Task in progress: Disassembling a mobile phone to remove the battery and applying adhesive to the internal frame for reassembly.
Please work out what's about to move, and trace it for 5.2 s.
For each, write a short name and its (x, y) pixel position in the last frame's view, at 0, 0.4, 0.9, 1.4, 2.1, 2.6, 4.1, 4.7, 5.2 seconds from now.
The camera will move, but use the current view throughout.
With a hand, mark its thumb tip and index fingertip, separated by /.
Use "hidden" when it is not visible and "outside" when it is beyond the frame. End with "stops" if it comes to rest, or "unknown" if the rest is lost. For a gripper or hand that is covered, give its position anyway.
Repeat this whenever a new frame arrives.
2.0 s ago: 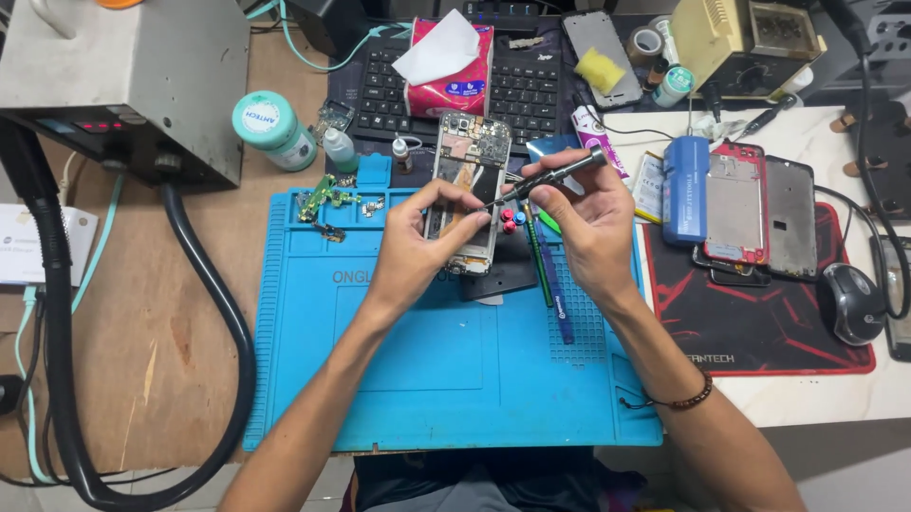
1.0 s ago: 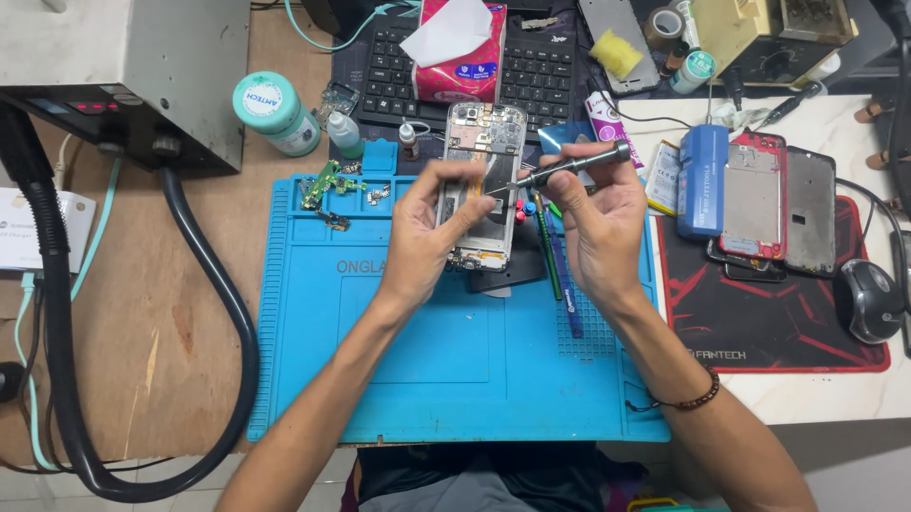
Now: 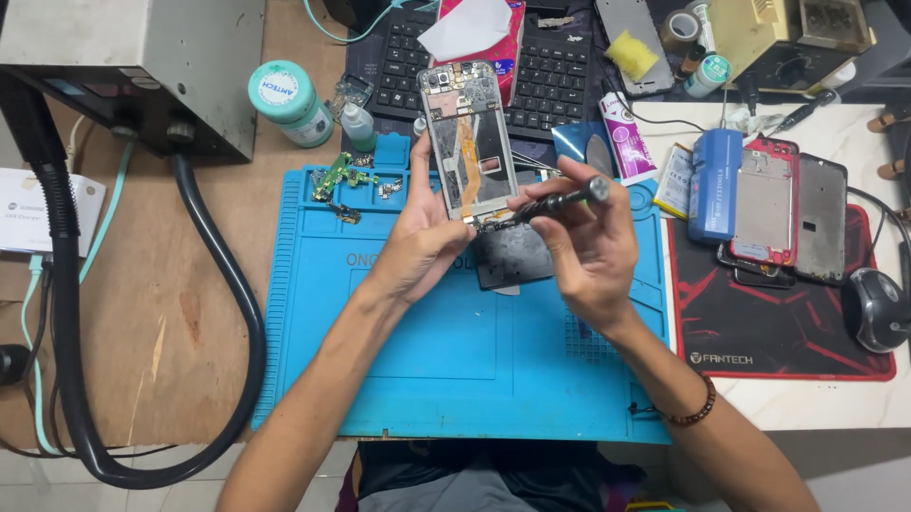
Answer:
opened phone frame: (468, 145) (470, 147) (471, 148) (477, 157) (479, 163) (481, 164) (477, 175) (470, 166) (467, 168)
metal precision screwdriver: (552, 203) (532, 226) (530, 227) (520, 230) (525, 226) (531, 230) (542, 214) (541, 190) (567, 199)
left hand: (476, 238)/(440, 123) (473, 233)/(439, 127) (472, 234)/(440, 128) (479, 238)/(445, 136) (485, 245)/(454, 141) (488, 243)/(453, 135) (476, 200)/(452, 148) (429, 168)/(440, 130) (451, 184)/(429, 134)
right hand: (535, 218)/(568, 159) (522, 240)/(575, 226) (512, 241)/(564, 234) (505, 243)/(548, 229) (520, 234)/(555, 225) (532, 231)/(558, 230) (536, 220)/(571, 208) (538, 205)/(589, 155) (555, 205)/(635, 162)

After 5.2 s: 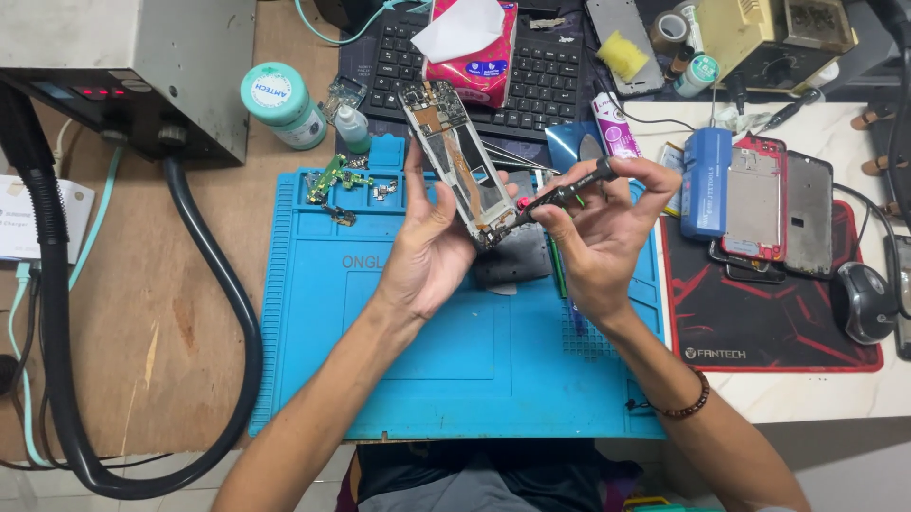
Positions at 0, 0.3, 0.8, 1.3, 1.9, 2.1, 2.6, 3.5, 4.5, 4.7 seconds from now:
opened phone frame: (460, 165) (463, 171) (465, 178) (458, 178) (459, 178) (465, 180) (459, 184) (462, 188) (474, 163) (485, 172)
metal precision screwdriver: (559, 195) (582, 204) (608, 198) (588, 194) (606, 195) (620, 193) (693, 159) (694, 160) (591, 170) (607, 182)
left hand: (445, 181)/(421, 132) (457, 192)/(437, 137) (463, 207)/(491, 156) (463, 209)/(484, 157) (461, 213)/(483, 155) (464, 216)/(492, 154) (423, 228)/(500, 153) (426, 234)/(507, 156) (475, 209)/(461, 147) (476, 209)/(473, 156)
right hand: (547, 201)/(625, 157) (556, 214)/(641, 166) (574, 214)/(658, 179) (568, 212)/(618, 167) (567, 216)/(632, 172) (577, 212)/(649, 172) (705, 146)/(766, 122) (697, 150)/(761, 122) (589, 180)/(577, 161) (593, 193)/(587, 150)

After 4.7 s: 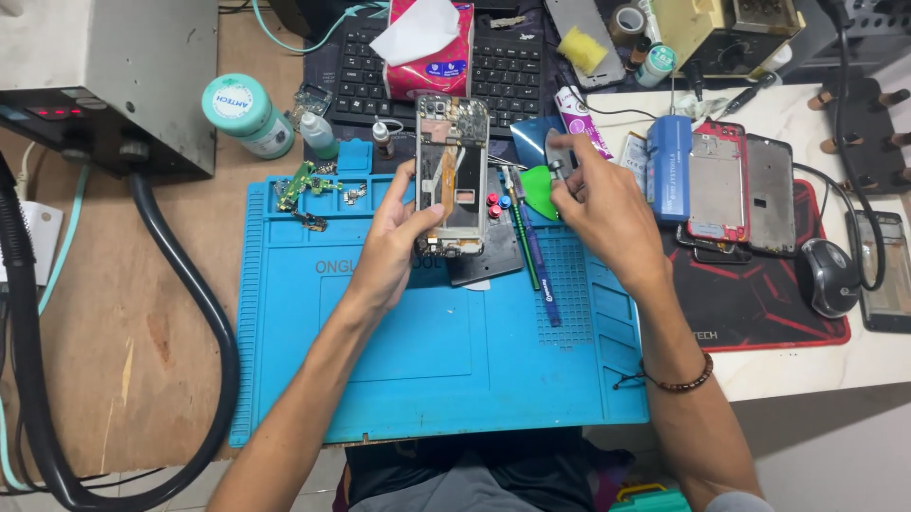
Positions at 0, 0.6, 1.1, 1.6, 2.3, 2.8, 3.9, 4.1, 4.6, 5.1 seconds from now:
opened phone frame: (451, 174) (462, 199) (460, 165) (473, 219) (484, 231) (463, 209) (462, 232) (457, 241) (450, 188) (521, 131)
metal precision screwdriver: (561, 176) hidden hidden (595, 200) stops
purple and white glue tube: (581, 122) (581, 122) (581, 122) (581, 122) (605, 116) (683, 64) (533, 195) (543, 213) (556, 160) (594, 137)
small black tube cap: hidden hidden hidden (565, 80) (574, 91) (588, 84) (453, 205) (462, 213) (429, 187) (385, 174)
left hand: (444, 210)/(439, 158) (460, 223)/(460, 172) (353, 173)/(451, 148) (461, 213)/(468, 177) (479, 230)/(488, 189) (454, 206)/(459, 168) (455, 193)/(466, 229) (458, 197)/(453, 248) (418, 175)/(447, 207) (388, 180)/(393, 171)
right hand: (559, 189)/(550, 147) (541, 201)/(535, 119) (501, 203)/(491, 186) (591, 137)/(610, 123) (601, 122)/(619, 89) (703, 61)/(770, 11) (498, 218)/(481, 183) (503, 240)/(487, 216) (503, 193)/(526, 142) (550, 145)/(587, 107)

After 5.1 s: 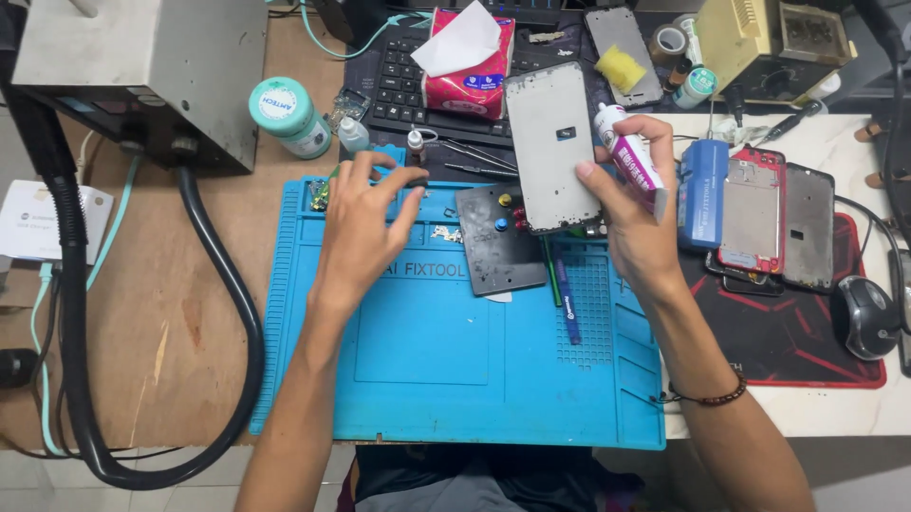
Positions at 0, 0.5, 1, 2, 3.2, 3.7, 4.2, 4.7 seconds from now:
opened phone frame: (555, 146) (534, 163) (509, 217) (516, 231) (528, 231) stops
purple and white glue tube: (632, 161) (610, 171) (592, 190) (564, 224) (539, 263) stops
small black tube cap: (417, 181) (434, 203) hidden hidden (432, 204) stops
left hand: (420, 188)/(425, 179) (431, 210)/(435, 198) (454, 230)/(469, 161) (442, 188)/(504, 183) (454, 205)/(519, 191) stops
right hand: (584, 163)/(624, 127) (563, 177)/(599, 140) (543, 214)/(564, 165) (537, 226)/(531, 192) (517, 259)/(522, 235) (514, 259)/(519, 235) stops

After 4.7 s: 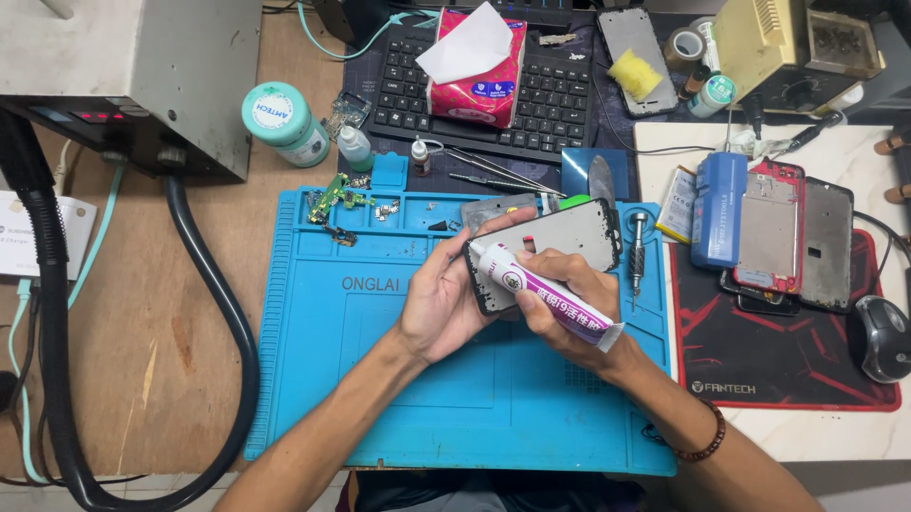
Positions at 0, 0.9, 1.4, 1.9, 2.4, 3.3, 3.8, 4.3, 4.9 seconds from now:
opened phone frame: (541, 257) (542, 257) (543, 258) (542, 259) (543, 259) (507, 279) stops
purple and white glue tube: (551, 297) (549, 297) (550, 297) (549, 297) (550, 298) (529, 303) stops
left hand: (462, 227)/(529, 211) (463, 225)/(529, 210) (464, 225)/(528, 211) (465, 227)/(531, 212) (465, 225)/(531, 212) (460, 194)/(529, 229) stops
right hand: (519, 288)/(524, 264) (518, 291)/(520, 265) (516, 291)/(518, 265) (517, 291)/(519, 264) (515, 295)/(520, 267) (506, 309)/(495, 272) stops

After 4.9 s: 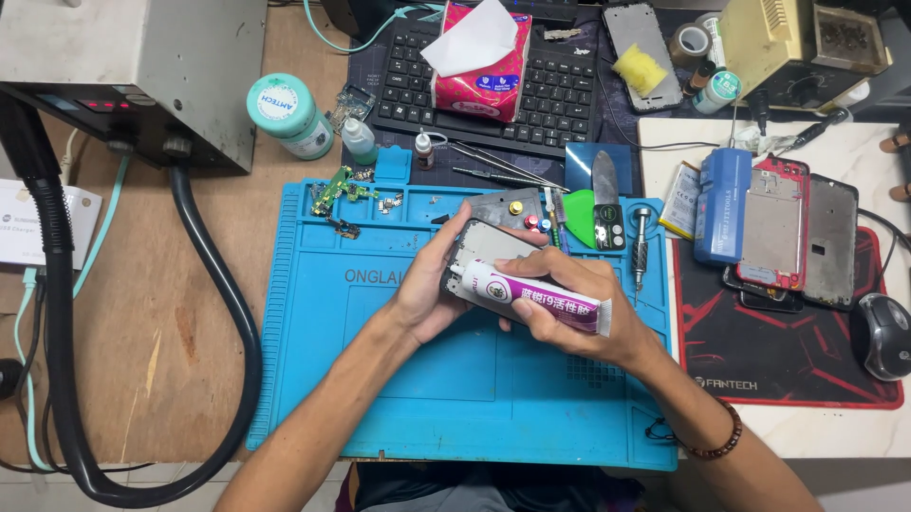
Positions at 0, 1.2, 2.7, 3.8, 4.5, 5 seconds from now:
purple and white glue tube: (537, 297) (536, 296) (554, 274) stops
right hand: (516, 299)/(503, 269) (520, 299)/(505, 269) (531, 272)/(527, 235) (534, 271)/(527, 236) stops

